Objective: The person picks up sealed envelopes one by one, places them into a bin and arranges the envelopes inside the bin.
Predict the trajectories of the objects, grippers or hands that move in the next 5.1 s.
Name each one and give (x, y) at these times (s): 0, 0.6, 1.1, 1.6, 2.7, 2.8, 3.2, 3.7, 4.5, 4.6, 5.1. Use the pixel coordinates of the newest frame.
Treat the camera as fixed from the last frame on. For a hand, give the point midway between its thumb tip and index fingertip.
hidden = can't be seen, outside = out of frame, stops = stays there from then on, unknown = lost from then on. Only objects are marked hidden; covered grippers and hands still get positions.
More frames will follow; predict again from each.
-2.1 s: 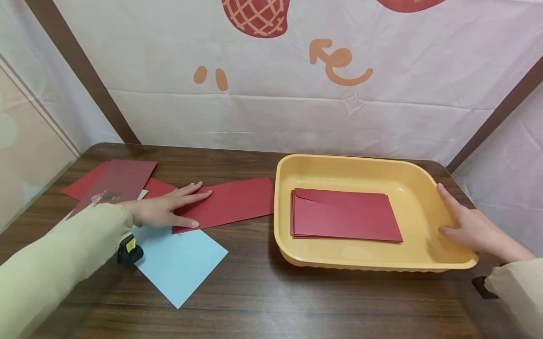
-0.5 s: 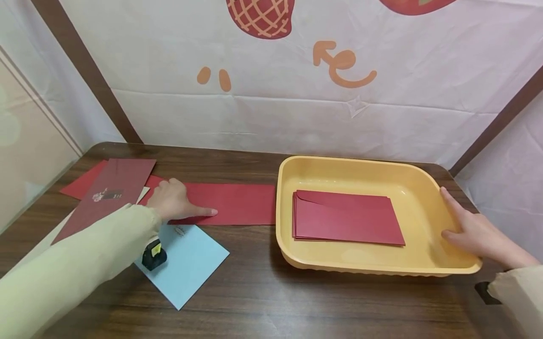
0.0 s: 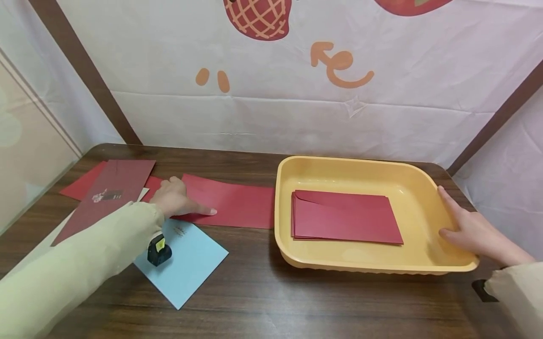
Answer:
red envelope: (223, 203) (224, 203) (221, 196) (208, 177) (270, 192) (278, 191) (307, 195) (334, 199) (346, 209) (347, 209) (346, 214)
left hand: (183, 198) (183, 197) (172, 183) (151, 172) (214, 184) (222, 183) (253, 189) (285, 190) (291, 193) stops

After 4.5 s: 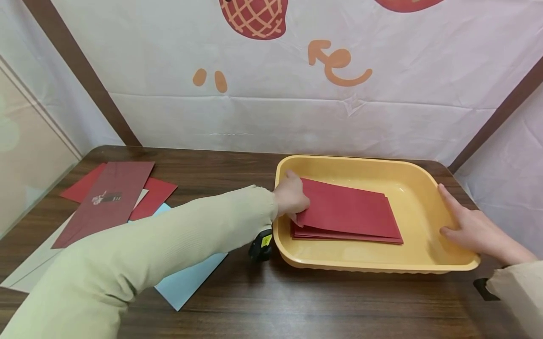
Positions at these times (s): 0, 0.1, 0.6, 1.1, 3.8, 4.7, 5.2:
maroon envelope with silver emblem: (107, 199) (107, 199) (107, 199) (107, 199) (106, 199) (150, 197) (164, 205)
red envelope: (87, 186) (87, 186) (87, 186) (87, 186) (87, 186) (121, 178) (138, 175)
left hand: (290, 193) (291, 192) (293, 195) (293, 203) (86, 229) (118, 214) (131, 215)

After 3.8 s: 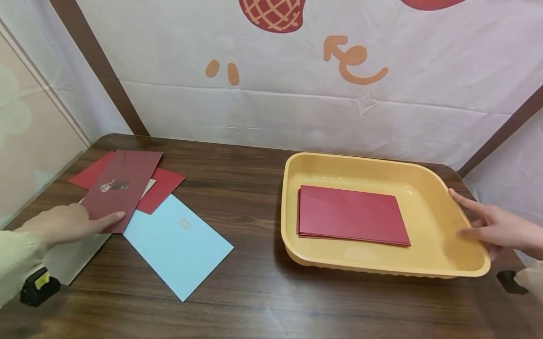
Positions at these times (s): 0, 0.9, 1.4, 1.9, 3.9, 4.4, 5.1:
maroon envelope with silver emblem: (117, 188) (160, 188) (174, 197) (172, 198) hidden (219, 173) (290, 168)
red envelope: (98, 175) (135, 168) (154, 166) (160, 167) stops
left hand: (95, 218) (126, 204) (140, 205) (121, 191) unknown

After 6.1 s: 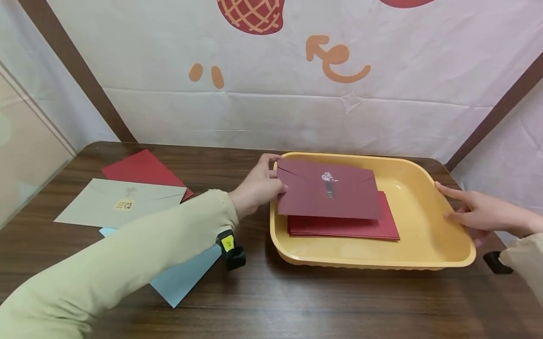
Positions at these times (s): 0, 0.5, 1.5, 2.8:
maroon envelope with silver emblem: (328, 190) (342, 201) (342, 212) (344, 212)
left hand: (272, 173) (290, 184) (292, 203) (222, 191)

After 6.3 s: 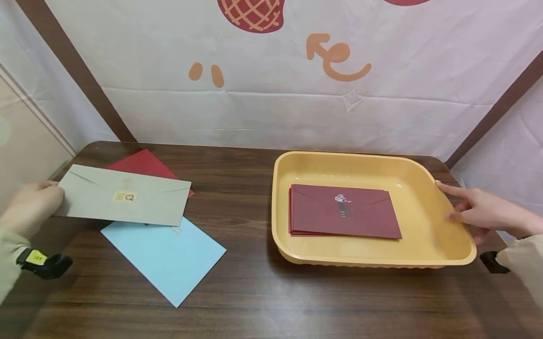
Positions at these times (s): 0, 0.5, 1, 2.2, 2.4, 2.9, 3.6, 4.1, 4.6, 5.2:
beige envelope with gold stamp: hidden hidden (208, 175) (323, 192) (334, 199) (348, 205) (345, 211) stops

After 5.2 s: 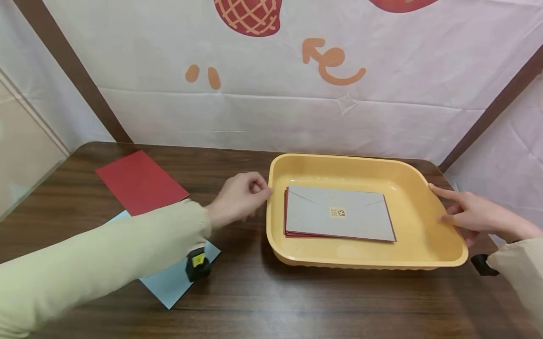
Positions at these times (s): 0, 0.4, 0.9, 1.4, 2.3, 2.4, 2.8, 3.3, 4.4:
light blue envelope: (169, 274) (169, 274) (164, 251) (172, 243) (192, 230) (194, 228) stops
red envelope: (142, 184) (142, 184) (142, 184) (142, 184) (142, 184) (142, 184) (142, 184) (142, 184) (142, 172)
left hand: (260, 194) (207, 222) (166, 248) (182, 242) (207, 228) (208, 227) (209, 226) (174, 221) (143, 229)

